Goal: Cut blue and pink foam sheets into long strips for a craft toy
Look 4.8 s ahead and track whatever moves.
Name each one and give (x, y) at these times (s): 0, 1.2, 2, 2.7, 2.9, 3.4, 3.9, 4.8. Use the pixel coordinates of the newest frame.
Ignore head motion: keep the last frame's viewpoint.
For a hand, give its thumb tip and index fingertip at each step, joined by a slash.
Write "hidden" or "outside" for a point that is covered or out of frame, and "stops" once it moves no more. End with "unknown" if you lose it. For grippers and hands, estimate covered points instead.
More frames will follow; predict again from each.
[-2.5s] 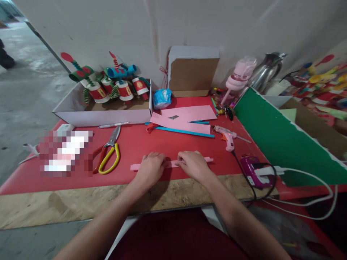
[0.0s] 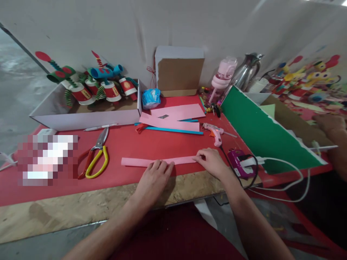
left hand: (164, 174)/(173, 163) (165, 175)/(177, 161) (164, 174)/(171, 165) (169, 173)/(175, 162) (169, 173)/(171, 170) (126, 163)/(124, 165) (122, 166)/(123, 172) (124, 161)/(122, 170)
right hand: (191, 154)/(196, 161) (192, 150)/(197, 157) (170, 183)/(171, 161) (179, 155)/(177, 143) (168, 136)/(151, 138) (145, 162)/(143, 160) (147, 163)/(150, 166) (146, 164)/(140, 160)

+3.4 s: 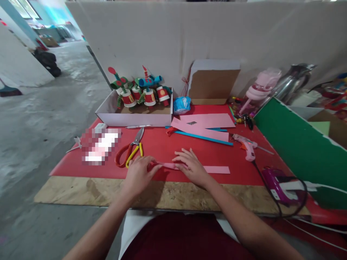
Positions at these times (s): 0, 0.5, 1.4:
right hand: (175, 164)/(172, 162) (175, 165)/(178, 168) (174, 166)/(168, 161)

